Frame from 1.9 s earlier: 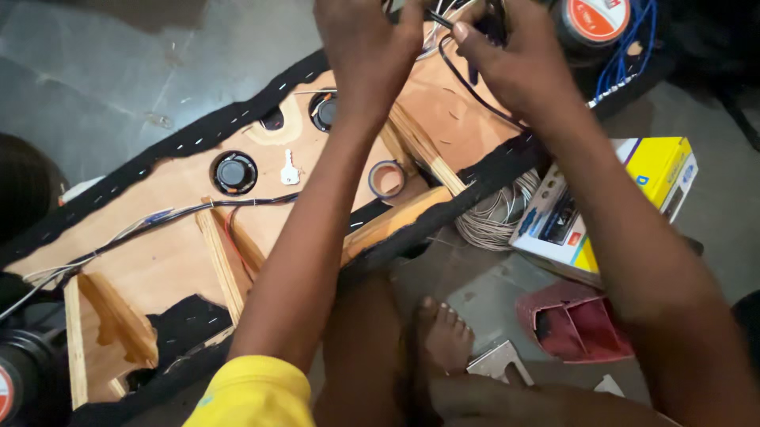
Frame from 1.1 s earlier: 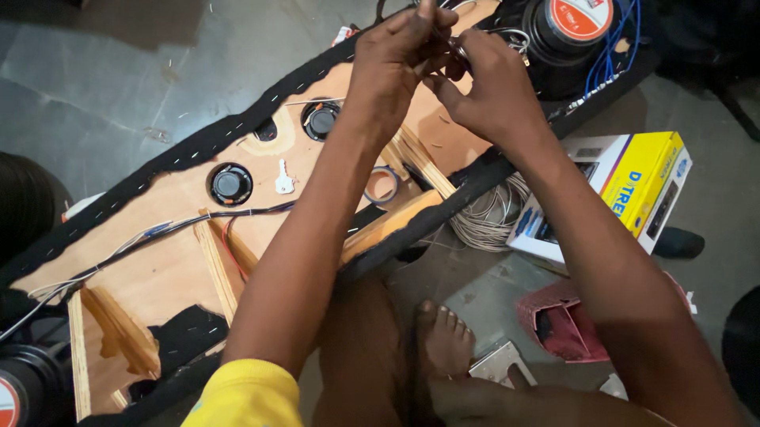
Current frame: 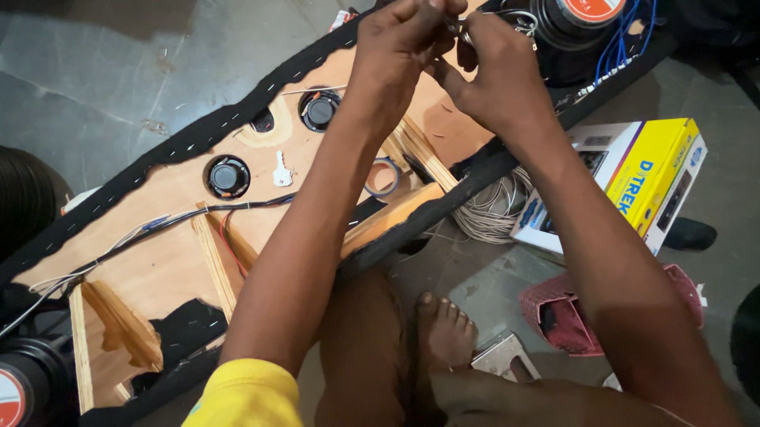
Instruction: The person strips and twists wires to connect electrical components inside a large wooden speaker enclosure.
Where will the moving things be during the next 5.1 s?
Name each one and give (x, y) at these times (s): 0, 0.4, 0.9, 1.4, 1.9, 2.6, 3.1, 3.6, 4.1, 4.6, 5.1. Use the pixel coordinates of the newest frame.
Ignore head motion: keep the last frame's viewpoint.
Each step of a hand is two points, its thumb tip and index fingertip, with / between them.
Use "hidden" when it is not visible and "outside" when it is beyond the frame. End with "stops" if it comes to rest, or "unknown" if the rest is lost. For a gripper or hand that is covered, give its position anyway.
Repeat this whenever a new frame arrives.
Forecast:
blue-handled wire cutter: (465, 40) (468, 41) (481, 42) (465, 62) (467, 41) (470, 51) (469, 53) (473, 48) (474, 51) (465, 53) (467, 53)
black and red speaker wire: (449, 26) (457, 24) (462, 21) (461, 36) (442, 15) (440, 21) (441, 23) (446, 17) (450, 25) (444, 29) (444, 30)
left hand: (431, 0)/(452, 10) (443, 6)/(456, 14) (430, 6)/(445, 6) (474, 48)/(466, 35) outside outside outside (428, 3)/outside (431, 10)/(429, 5) (434, 17)/(427, 10) (429, 12)/(431, 2)
right hand: (434, 68)/(467, 55) (437, 68)/(471, 59) (437, 66)/(464, 43) (450, 78)/(461, 53) (438, 70)/(473, 57) (439, 75)/(474, 66) (437, 76)/(471, 68) (438, 67)/(479, 66) (440, 73)/(481, 66) (433, 77)/(469, 70) (431, 78)/(463, 68)

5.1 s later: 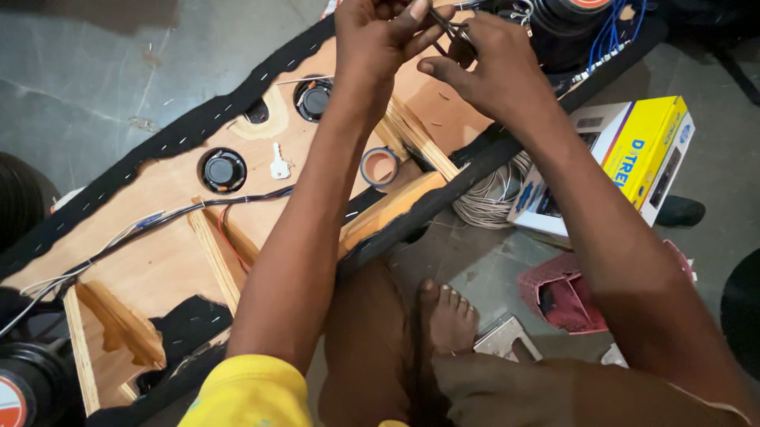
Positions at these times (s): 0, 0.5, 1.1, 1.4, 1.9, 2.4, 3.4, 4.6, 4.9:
blue-handled wire cutter: (461, 42) (461, 42) (458, 39) (460, 43) (462, 45) (467, 36) (470, 36) (468, 28) (467, 41)
black and red speaker wire: (437, 19) (441, 22) (437, 18) (437, 19) (446, 30) (443, 15) (442, 44) (453, 13) (451, 23)
left hand: (421, 1)/outside (424, 8)/(425, 4) (426, 9)/(420, 9) (429, 16)/(423, 13) (437, 22)/(427, 20) (432, 12)/(425, 15) (447, 22)/(445, 12) (451, 26)/(445, 26) (454, 33)/(444, 31)
right hand: (425, 69)/(457, 57) (428, 60)/(468, 56) (433, 62)/(450, 39) (428, 63)/(459, 56) (428, 67)/(451, 45) (455, 49)/(456, 28) (471, 64)/(462, 51) (465, 67)/(463, 45) (470, 60)/(460, 44)

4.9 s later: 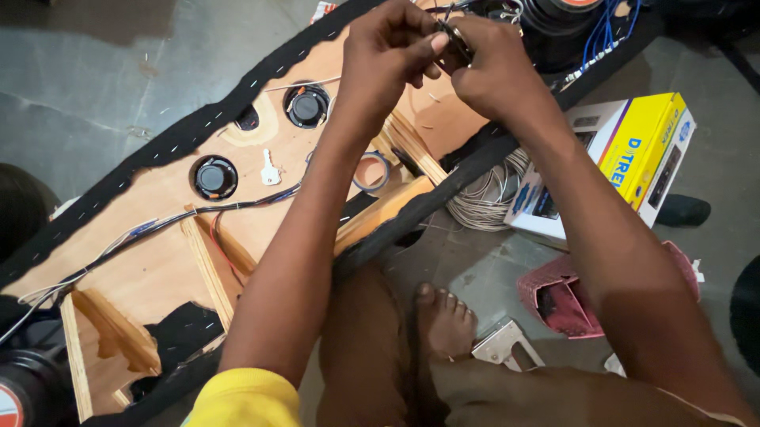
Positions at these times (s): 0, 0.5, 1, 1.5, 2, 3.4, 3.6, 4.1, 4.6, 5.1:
blue-handled wire cutter: (457, 44) (440, 32) (472, 50) (446, 29) (382, 73) (556, 147) (627, 177) (504, 274) (488, 242) (548, 124)
black and red speaker wire: (441, 26) (427, 28) (415, 25) (427, 12) (377, 58) (438, 136) (414, 51) stops
black and red speaker wire: hidden hidden hidden hidden (449, 70) (491, 104) (538, 103) (476, 77) (503, 65) (526, 70)
left hand: (443, 37)/(433, 35) (461, 42)/(412, 47) (441, 12)/(409, 29) (424, 16)/(424, 22) (364, 25)/(372, 23) (452, 16)/(480, 73) (472, 45)/(484, 101) (440, 34)/(435, 45) (450, 25)/(474, 41) (526, 42)/(520, 29)
right hand: (461, 63)/(450, 47) (453, 69)/(452, 65) (455, 51)/(457, 38) (449, 54)/(446, 39) (375, 101)/(395, 86) (553, 180)/(555, 126) (616, 198)/(640, 154) (498, 285)/(499, 260) (477, 244)/(486, 226) (537, 136)/(546, 96)

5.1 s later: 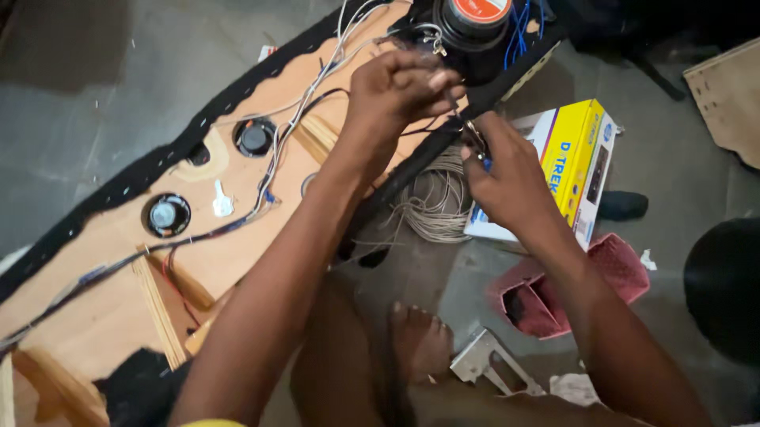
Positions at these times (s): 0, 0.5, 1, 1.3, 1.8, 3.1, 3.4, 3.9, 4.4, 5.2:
blue-handled wire cutter: (475, 139) (492, 124) (502, 129) (502, 122) (502, 123) (497, 118) (497, 117) (494, 111) stops
black and red speaker wire: (446, 93) (461, 81) (470, 88) (473, 87) (470, 92) (465, 89) (467, 90) (463, 86) (469, 86) (462, 77)
left hand: (441, 69)/(435, 57) (441, 60)/(434, 53) (454, 68)/(446, 57) (458, 69)/(450, 58) (458, 77)/(450, 64) (451, 72)/(445, 59) (453, 75)/(443, 60) (447, 70)/(442, 60) (450, 73)/(445, 63) (447, 65)/(445, 57)
right hand: (467, 151)/(468, 114) (477, 136)/(475, 87) (468, 141)/(487, 120) (470, 139)/(478, 96) (480, 138)/(481, 98) (475, 133)/(487, 109) (477, 137)/(490, 110) (480, 128)/(489, 105) (482, 133)/(484, 99) (474, 123)/(483, 108)

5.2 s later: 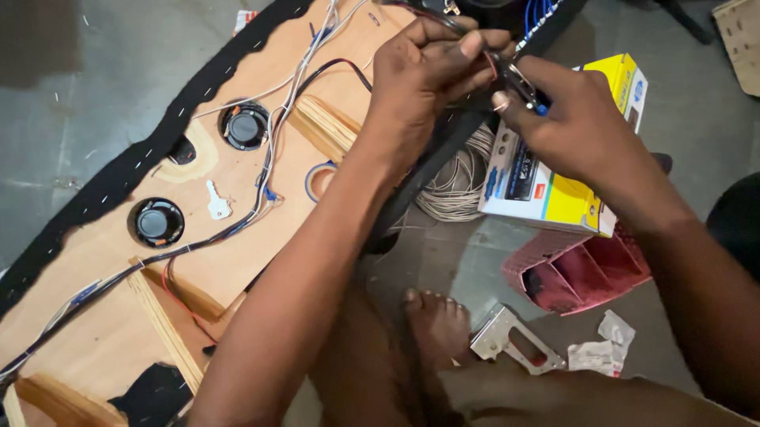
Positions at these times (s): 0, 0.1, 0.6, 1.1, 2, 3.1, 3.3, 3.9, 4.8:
blue-handled wire cutter: (522, 87) (522, 86) (523, 79) (524, 82) (520, 82) (535, 60) (533, 63) (529, 60) (498, 46)
black and red speaker wire: (487, 52) (488, 50) (485, 50) (483, 49) (476, 48) (469, 44) (484, 53) (485, 53) (447, 48)
left hand: (472, 39)/(468, 29) (472, 39)/(468, 29) (471, 45)/(472, 42) (472, 45)/(475, 43) (461, 38)/(480, 46) (450, 25)/(467, 41) (475, 37)/(478, 53) (489, 42)/(456, 61) (472, 28)/(413, 54)
right hand: (501, 105)/(509, 86) (501, 105)/(507, 81) (510, 102)/(522, 75) (513, 102)/(512, 63) (509, 101)/(511, 65) (530, 87)/(533, 49) (528, 93)/(530, 45) (529, 89)/(528, 49) (502, 83)/(503, 46)

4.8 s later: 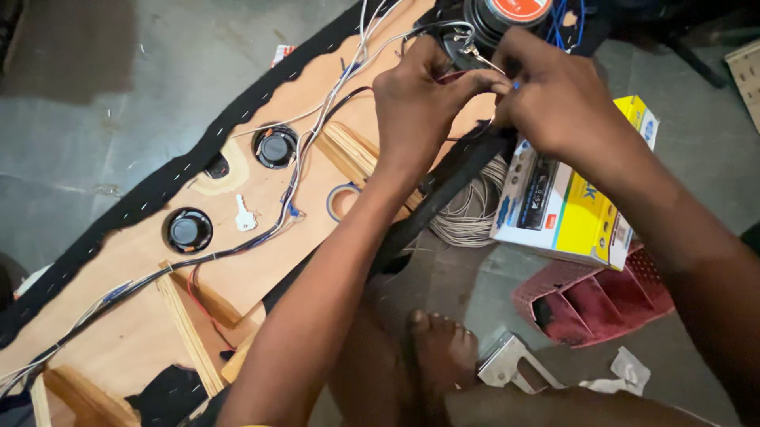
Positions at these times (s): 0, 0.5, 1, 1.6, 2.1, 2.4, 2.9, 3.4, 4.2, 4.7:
blue-handled wire cutter: (505, 74) (502, 39) (507, 51) (494, 55) (478, 43) (479, 46) (457, 94) (433, 132) (514, 260) (467, 321)
black and red speaker wire: (361, 90) (361, 90) (361, 90) (361, 90) (361, 90) (361, 90) (361, 90) (407, 131) (419, 126) (419, 126)
black and red speaker wire: (457, 75) (458, 27) (474, 33) (458, 45) (445, 13) (447, 22) (428, 43) (395, 43) (434, 115) (438, 139)
left hand: (480, 57)/(426, 79) (450, 22)/(463, 22) (464, 45)/(465, 41) (494, 52)/(436, 58) (429, 15)/(412, 39) (436, 28)/(444, 32) (418, 35)/(434, 34) (386, 70)/(403, 65) (449, 47)/(454, 30) (452, 73)/(448, 103)
right hand: (508, 107)/(510, 73) (504, 70)/(499, 19) (511, 85)/(505, 36) (500, 91)/(501, 66) (488, 71)/(492, 28) (487, 81)/(486, 32) (469, 130)/(468, 78) (449, 172)/(456, 136) (482, 270)/(499, 232) (474, 339)/(466, 291)

